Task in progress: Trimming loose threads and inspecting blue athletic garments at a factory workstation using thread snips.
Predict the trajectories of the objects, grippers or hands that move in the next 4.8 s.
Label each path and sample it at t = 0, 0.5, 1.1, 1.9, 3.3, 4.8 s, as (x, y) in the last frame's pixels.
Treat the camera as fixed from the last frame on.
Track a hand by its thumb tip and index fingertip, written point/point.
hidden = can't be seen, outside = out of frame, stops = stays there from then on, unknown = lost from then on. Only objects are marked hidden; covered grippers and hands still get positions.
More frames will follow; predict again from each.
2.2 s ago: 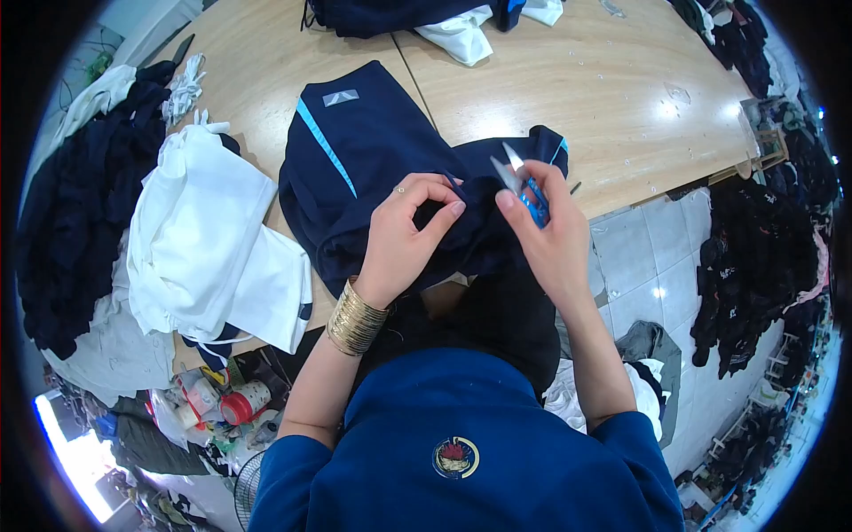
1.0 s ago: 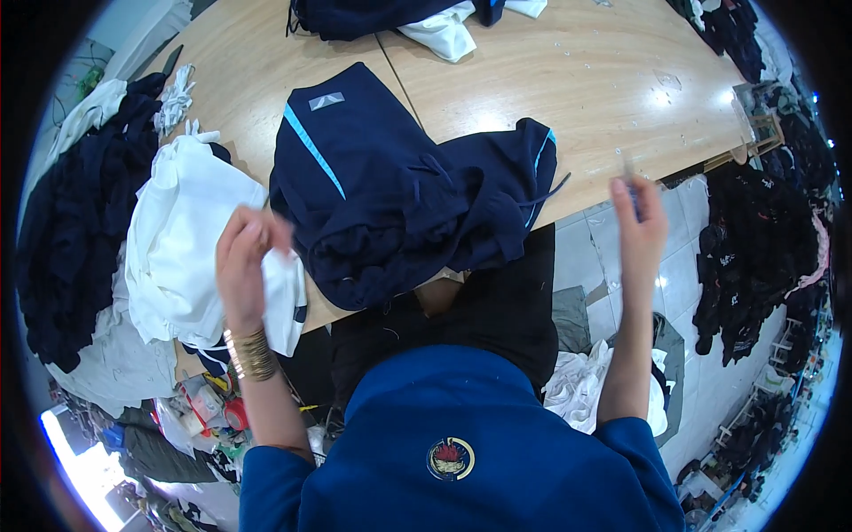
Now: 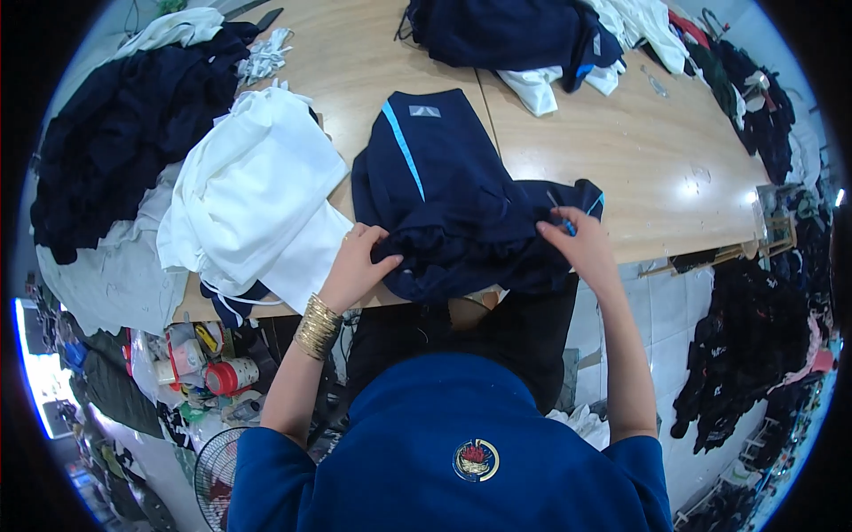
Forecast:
navy shorts with light blue stripes: (459, 219) (492, 217) (468, 222) (447, 232) (628, 454) (628, 454)
blue thread snips: (562, 217) (756, 187) (561, 144) (528, 164) stops
left hand: (395, 258)/(385, 238) (388, 278)/(401, 216) (376, 246)/(383, 228) (465, 293)/(499, 265) (481, 252)/(498, 236) (475, 241)/(481, 212)
right hand: (545, 226)/(556, 215) (705, 185)/(696, 158) (560, 156)/(567, 140) (453, 368)/(458, 320) (607, 392)/(620, 407) (482, 48)/(482, 39)

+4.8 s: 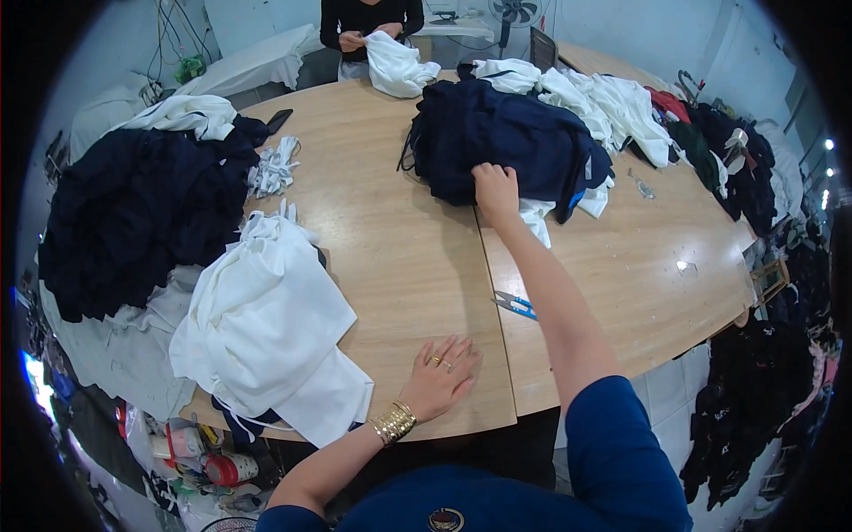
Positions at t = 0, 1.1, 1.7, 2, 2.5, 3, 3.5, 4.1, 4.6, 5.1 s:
blue thread snips: (515, 306) (563, 363) (586, 365) (583, 323) (640, 330) (613, 341) (689, 299) (629, 327) (643, 327) (645, 328)
navy shorts with royal blue stripes: (506, 144) (514, 179) (458, 308) (457, 314) (466, 332) (462, 325) (483, 323) (470, 345) stops
left hand: (470, 380)/(476, 353) (479, 268)/(465, 258) (387, 409)/(389, 401) (356, 400)/(354, 385) (333, 299)/(320, 273) (346, 342)/(346, 326) (333, 285)/(335, 261) (356, 327)/(358, 309) (348, 330)/(357, 312) (358, 337)/(366, 319)
right hand: (478, 182)/(477, 170) (570, 362)/(567, 361) (566, 361)/(575, 357) (572, 321)/(583, 324) (627, 322)/(624, 324) (594, 342)/(594, 344) (673, 289)/(672, 291) (611, 330)/(613, 320) (625, 327)/(626, 316) (628, 327)/(629, 317)

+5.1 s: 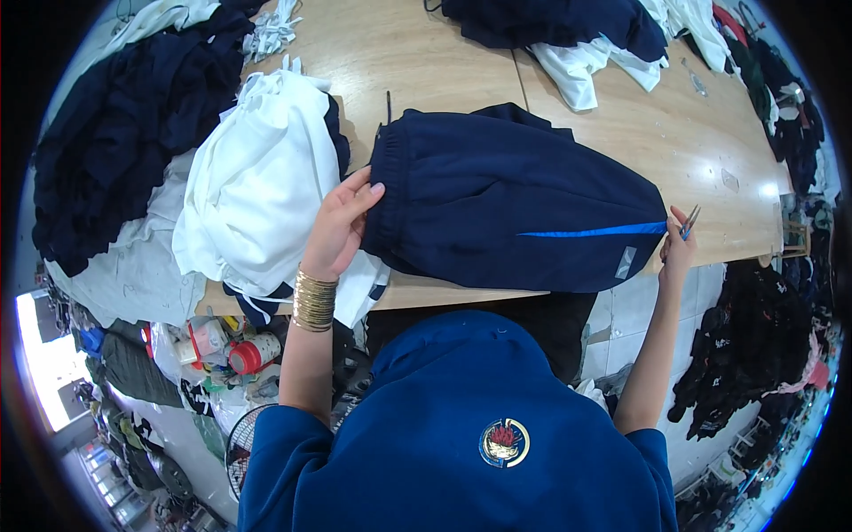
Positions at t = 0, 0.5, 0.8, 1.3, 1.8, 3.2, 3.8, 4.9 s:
blue thread snips: (688, 225) (704, 232) (707, 239) (698, 248) (639, 277) (638, 239) stops
navy shorts with royal blue stripes: (509, 202) (514, 204) (525, 212) (528, 208) (504, 212) (508, 201) stops
left hand: (381, 187)/(390, 166) (354, 186)/(369, 166) (332, 187)/(342, 164) (305, 151)/(310, 128) (323, 164)/(319, 136) (514, 237)/(524, 175) (493, 246)/(484, 137) (402, 205)/(399, 140)
right hand: (670, 218)/(672, 207) (686, 222)/(687, 211) (686, 233)/(689, 219) (675, 246)/(675, 237) (615, 280)/(622, 267) (621, 238)/(624, 234) (633, 233)/(629, 235) (645, 225)/(638, 241)

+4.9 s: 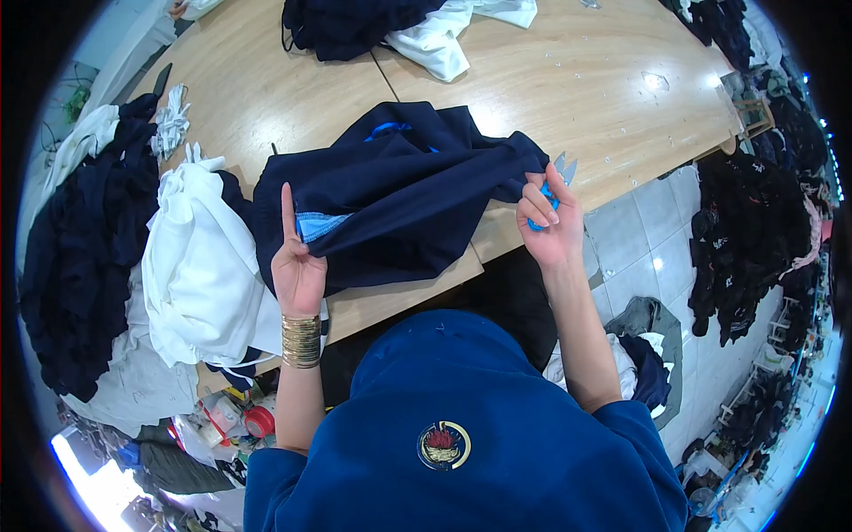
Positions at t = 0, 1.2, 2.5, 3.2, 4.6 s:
blue thread snips: (554, 189) (542, 225) (460, 237) (461, 238) (475, 227)
navy shorts with royal blue stripes: (393, 199) (360, 201) stops
left hand: (305, 246)/(287, 188) (400, 227)/(405, 209) (406, 241)/(407, 225) (414, 243)/(414, 224) (401, 234)/(414, 222)
right hand: (556, 164)/(553, 185) (491, 222)/(493, 208) (438, 247)/(461, 226) (440, 249)/(463, 225) (453, 246)/(475, 207)

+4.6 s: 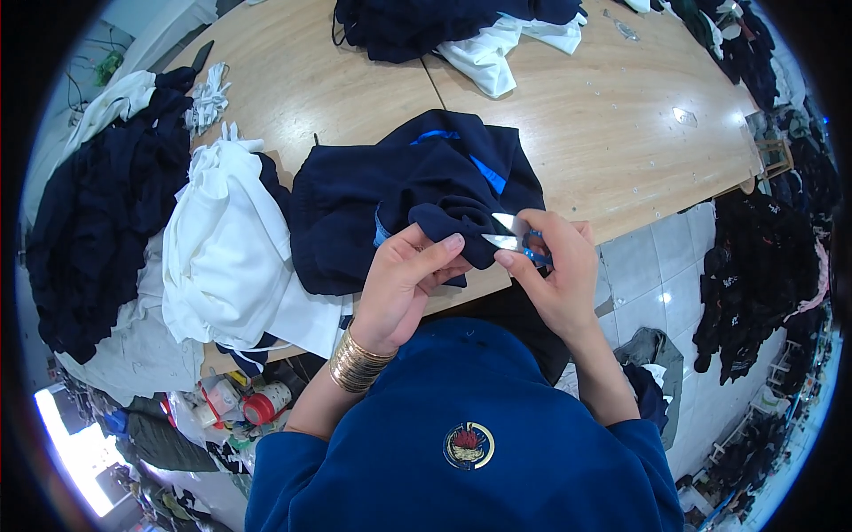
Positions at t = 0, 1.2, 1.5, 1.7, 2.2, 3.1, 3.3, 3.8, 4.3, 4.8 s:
blue thread snips: (519, 239) (519, 247) (525, 244) (539, 255) (576, 253) (522, 252) (522, 253) (514, 277) (491, 214) (550, 191)
navy shorts with royal blue stripes: (410, 199) (411, 200) (410, 201) (412, 200) (411, 199) (412, 201) (412, 203) (447, 194) (474, 193) (468, 193)
left hand: (448, 238)/(460, 228) (462, 246)/(457, 224) (463, 244)/(459, 222) (468, 246)/(465, 223) (473, 244)/(470, 225) (472, 247)/(469, 226) (471, 252)/(469, 229) (468, 246)/(466, 228) (423, 223)/(424, 193) (459, 217)/(454, 222)
right hand: (497, 255)/(520, 221) (500, 254)/(524, 236) (504, 255)/(522, 235) (503, 252)/(521, 230) (525, 241)/(535, 228) (501, 261)/(530, 242) (504, 260)/(532, 246) (504, 257)/(504, 239) (486, 226)/(484, 198) (525, 195)/(517, 195)

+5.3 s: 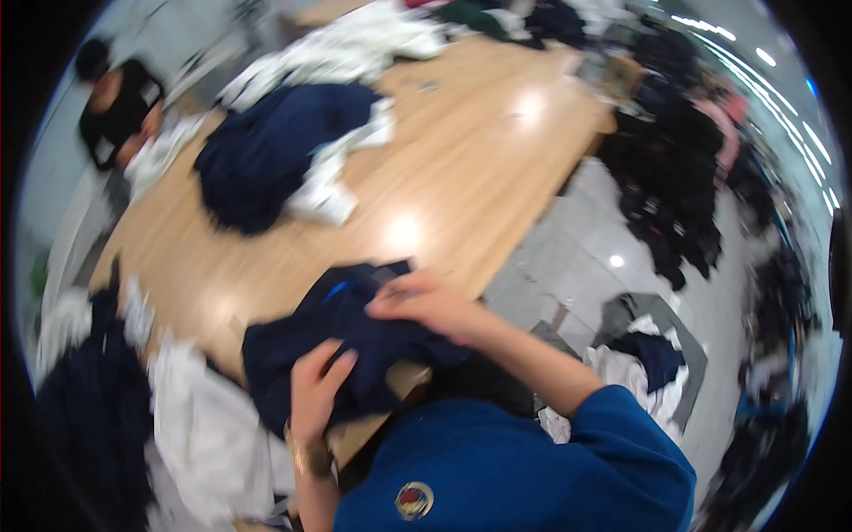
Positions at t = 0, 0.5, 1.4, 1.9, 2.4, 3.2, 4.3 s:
blue thread snips: (395, 293) (345, 317) (364, 316) (415, 289) (414, 290) (453, 281) (431, 267)
navy shorts with royal blue stripes: (346, 335) (382, 337) (359, 357) (332, 352) (332, 352) (344, 356) (335, 375)
left hand: (352, 357)/(354, 353) (343, 360)/(336, 333) (323, 377)/(324, 364) (357, 357)/(373, 354) (364, 362)/(368, 355) (318, 387)/(313, 372) (329, 357)/(347, 359)
right hand: (375, 309)/(373, 312) (339, 335)/(348, 336) (369, 341)/(367, 331) (397, 311)/(400, 315) (395, 303)/(399, 302) (446, 289)/(440, 273) (408, 287)/(406, 291)

